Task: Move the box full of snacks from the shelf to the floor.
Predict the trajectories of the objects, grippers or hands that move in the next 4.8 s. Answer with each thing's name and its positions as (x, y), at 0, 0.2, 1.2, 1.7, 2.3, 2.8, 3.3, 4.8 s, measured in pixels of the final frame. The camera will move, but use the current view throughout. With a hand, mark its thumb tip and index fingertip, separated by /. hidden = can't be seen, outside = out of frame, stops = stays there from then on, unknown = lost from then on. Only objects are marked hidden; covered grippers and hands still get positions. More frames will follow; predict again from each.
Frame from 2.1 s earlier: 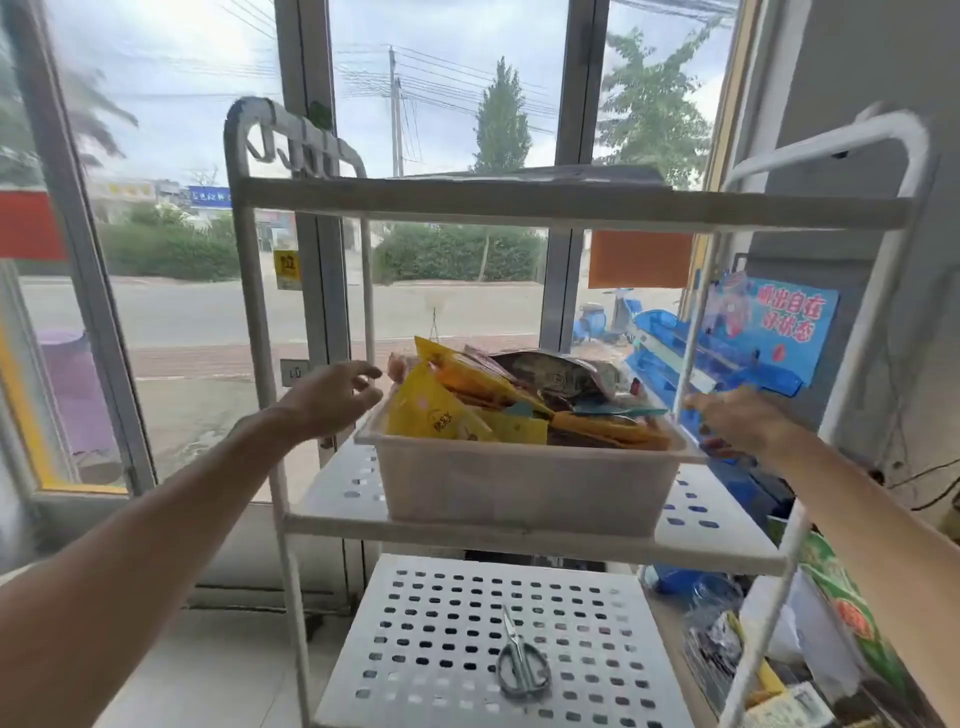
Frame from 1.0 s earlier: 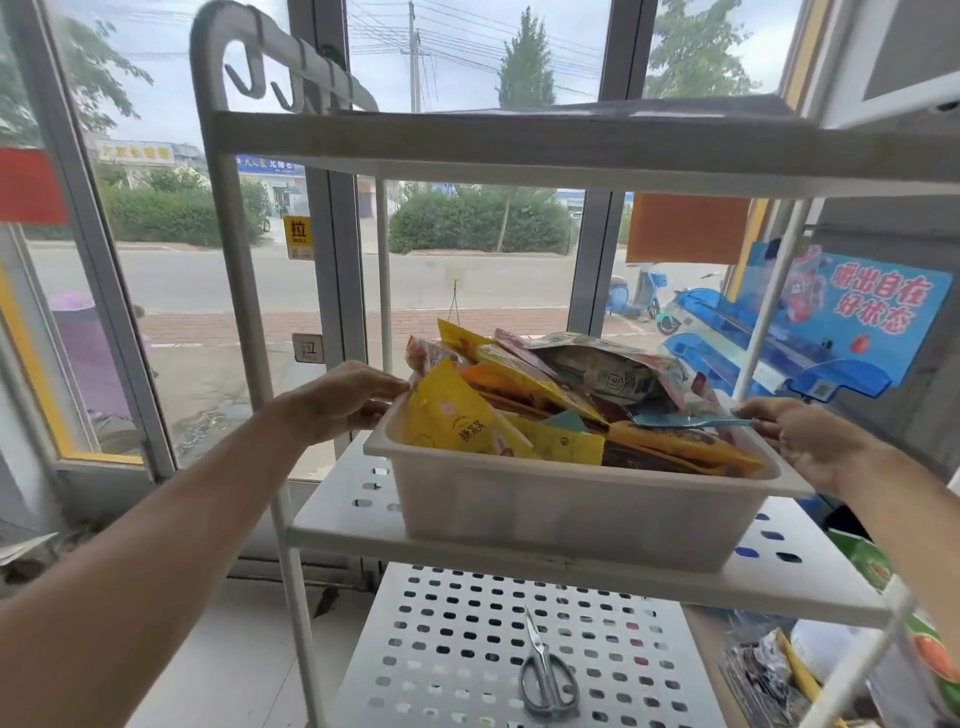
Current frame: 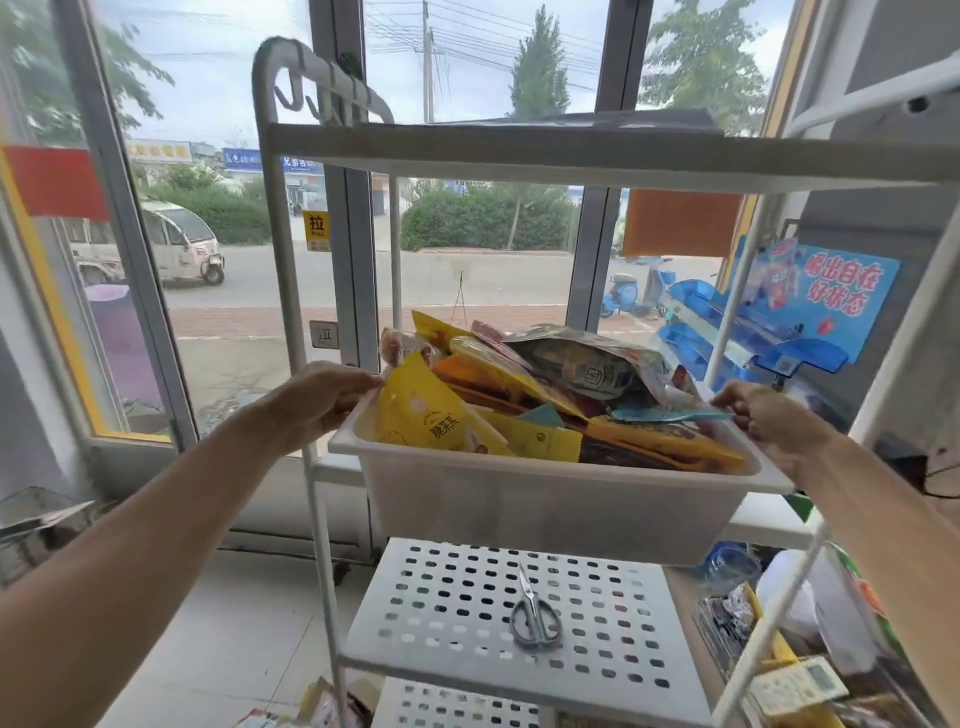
white plastic snack box: (555, 468) (552, 496) outside outside hidden hidden hidden hidden
left hand: (380, 385)/(389, 396) (368, 399)/(371, 410) outside/(20, 700) unknown
right hand: (709, 398)/(708, 406) (720, 416)/(720, 425) (597, 594)/(604, 606) outside unknown

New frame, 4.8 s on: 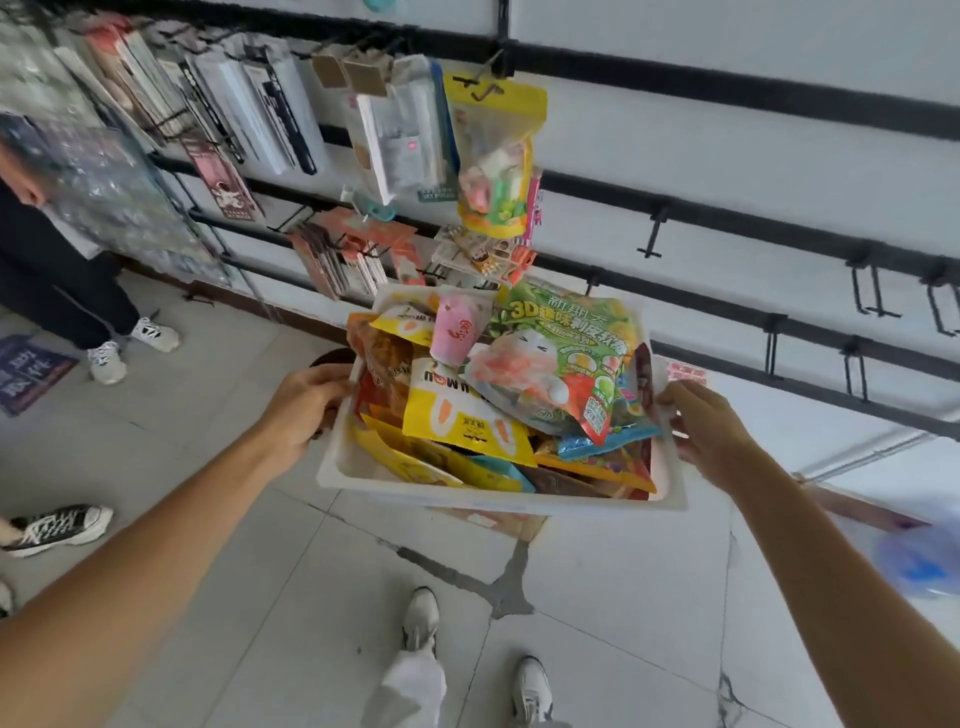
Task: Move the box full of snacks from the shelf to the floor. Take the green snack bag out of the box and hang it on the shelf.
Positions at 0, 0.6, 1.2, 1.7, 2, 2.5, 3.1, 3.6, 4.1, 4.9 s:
white plastic snack box: (502, 408) (503, 419) (494, 440) (495, 441) (494, 436) (489, 445) stops
green snack bag: (552, 357) (552, 357) (552, 357) (552, 357) (552, 357) (552, 357) (532, 448) (520, 434) (547, 393) (730, 298)
left hand: (353, 389)/(372, 379) (401, 377)/(414, 367) (405, 406)/(416, 396) (407, 406)/(415, 398) (410, 403)/(412, 392) (469, 339)/(484, 320) (464, 381)/(475, 371) (467, 386)/(479, 376) (481, 368)/(478, 345) (676, 261)/(696, 240)
right hand: (659, 396)/(649, 399) (590, 412)/(585, 414) (568, 442)/(565, 437) (570, 438)/(568, 436) (560, 429)/(573, 425) (515, 344)/(531, 327) (526, 401)/(540, 413) (516, 400)/(537, 395) (536, 379)/(551, 369) (776, 318)/(807, 301)

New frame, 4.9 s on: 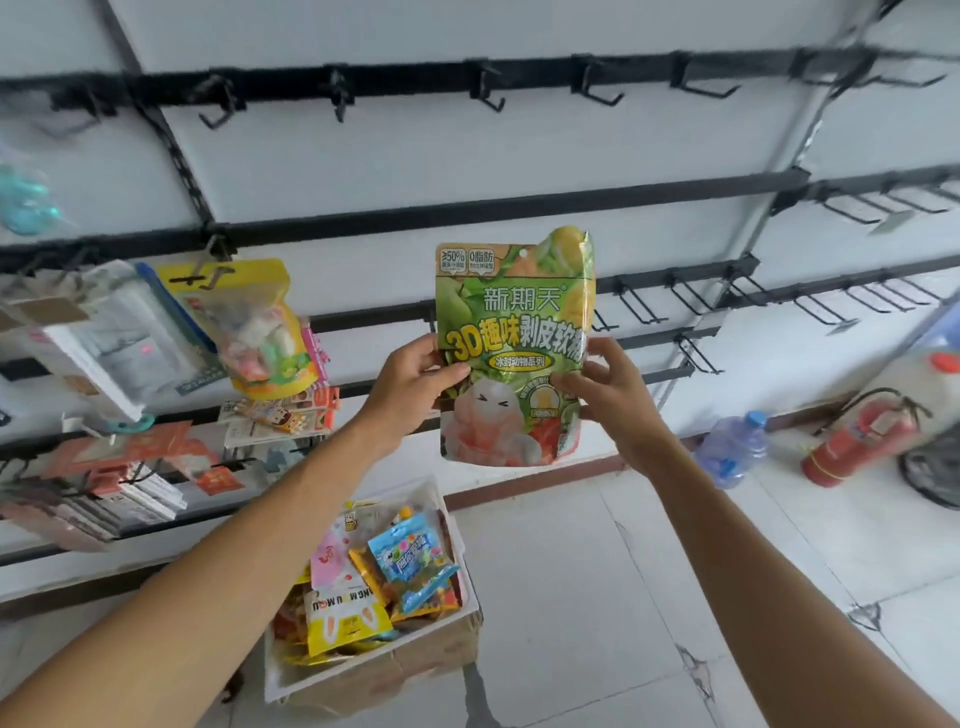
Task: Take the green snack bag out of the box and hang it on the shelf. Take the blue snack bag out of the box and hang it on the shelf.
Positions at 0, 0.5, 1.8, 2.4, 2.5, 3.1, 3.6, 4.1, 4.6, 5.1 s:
green snack bag: (513, 348) (737, 330) (843, 160) (829, 160) (835, 161) (794, 156) (785, 154) stops
left hand: (466, 368)/(471, 347) (671, 339)/(684, 322) (877, 86)/(873, 76) (861, 68)/(869, 65) (862, 74)/(871, 69) (807, 84)/(809, 85) (779, 129)/(773, 72) (679, 291)/(657, 268) (468, 451)/(440, 434) (352, 508)/(340, 502)
right hand: (556, 380)/(567, 357) (819, 239)/(853, 198) (884, 88)/(883, 90) (875, 71)/(867, 81) (879, 72)/(877, 79) (839, 95)/(849, 77) (840, 131)/(873, 76) (703, 282)/(683, 262) (499, 434)/(467, 408) (368, 483)/(357, 466)

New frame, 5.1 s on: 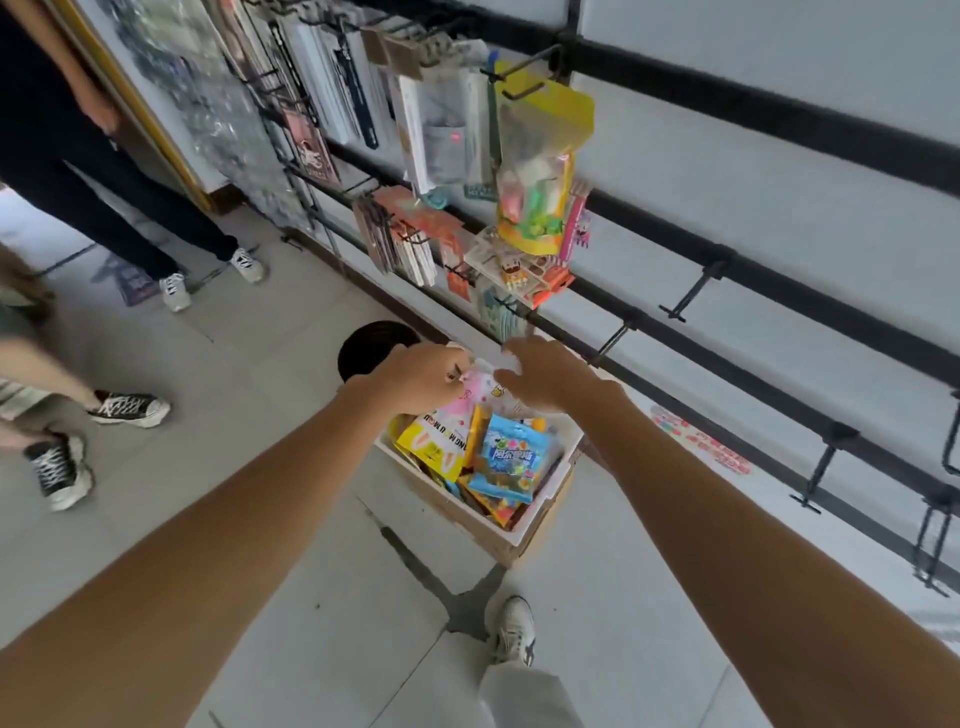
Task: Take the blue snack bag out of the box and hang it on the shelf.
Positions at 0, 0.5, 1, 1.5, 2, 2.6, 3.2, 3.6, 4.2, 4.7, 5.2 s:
blue snack bag: (510, 458) (510, 458) (508, 460) (521, 405) (542, 344) (884, 343) hidden hidden hidden hidden hidden
left hand: (467, 376)/(469, 365) (486, 416)/(493, 407) (493, 423)/(497, 414) (506, 385)/(510, 375) (515, 342)/(527, 328) (798, 312)/(823, 296) outside unknown
right hand: (494, 370)/(505, 350) (528, 421)/(536, 409) (533, 430)/(537, 427) (542, 383)/(542, 383) (583, 310)/(585, 311) outside unknown

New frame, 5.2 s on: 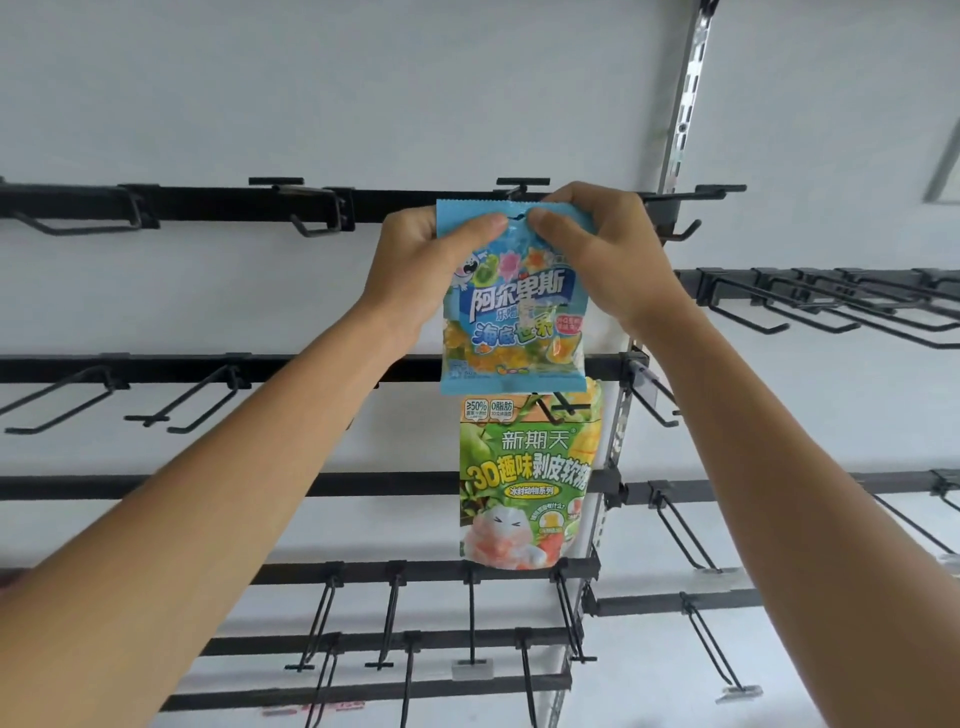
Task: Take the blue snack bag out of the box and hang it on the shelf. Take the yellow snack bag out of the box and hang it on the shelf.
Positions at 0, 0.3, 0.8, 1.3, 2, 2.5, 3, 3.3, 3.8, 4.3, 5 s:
left hand: (497, 225)/(498, 229) (494, 225)/(504, 230) (486, 233)/(490, 242) (427, 320)/(424, 290) (255, 507)/(284, 480) outside outside outside outside outside outside
right hand: (535, 215)/(534, 232) (531, 215)/(529, 235) (524, 227)/(522, 242) (542, 322)/(550, 305) (330, 529)/(349, 472) outside outside outside outside outside outside

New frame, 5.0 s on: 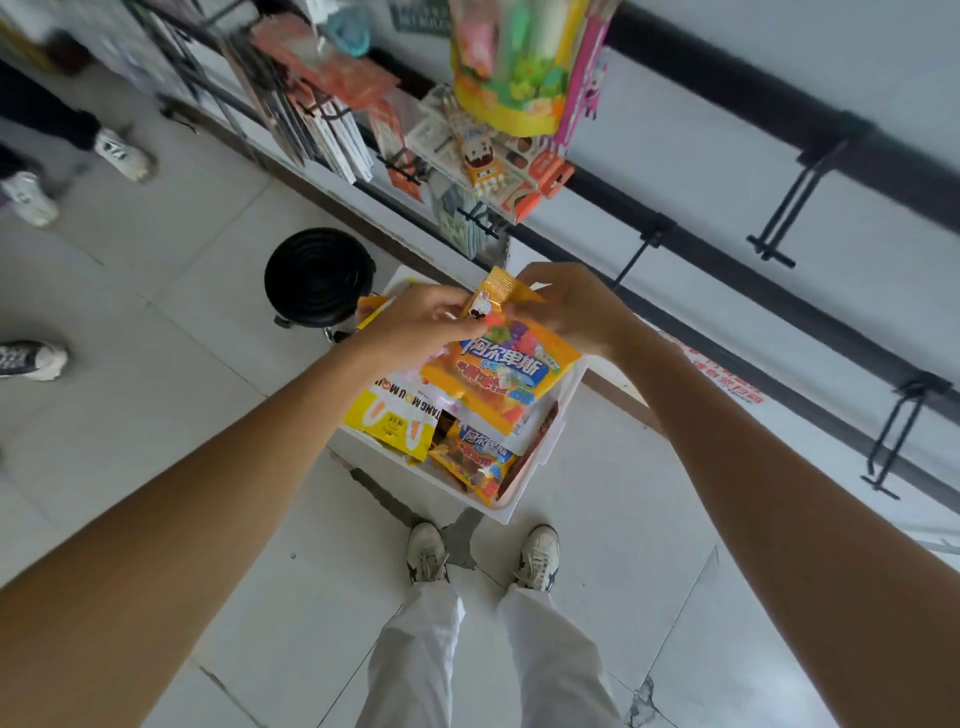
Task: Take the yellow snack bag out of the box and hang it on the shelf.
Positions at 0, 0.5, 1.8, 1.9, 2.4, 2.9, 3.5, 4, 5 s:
yellow-orange snack bag: (502, 353) (501, 276) hidden hidden hidden hidden hidden hidden hidden
left hand: (486, 323)/(487, 328) (454, 252)/(460, 238) unknown
right hand: (502, 309)/(506, 307) (535, 197)/(532, 197) unknown

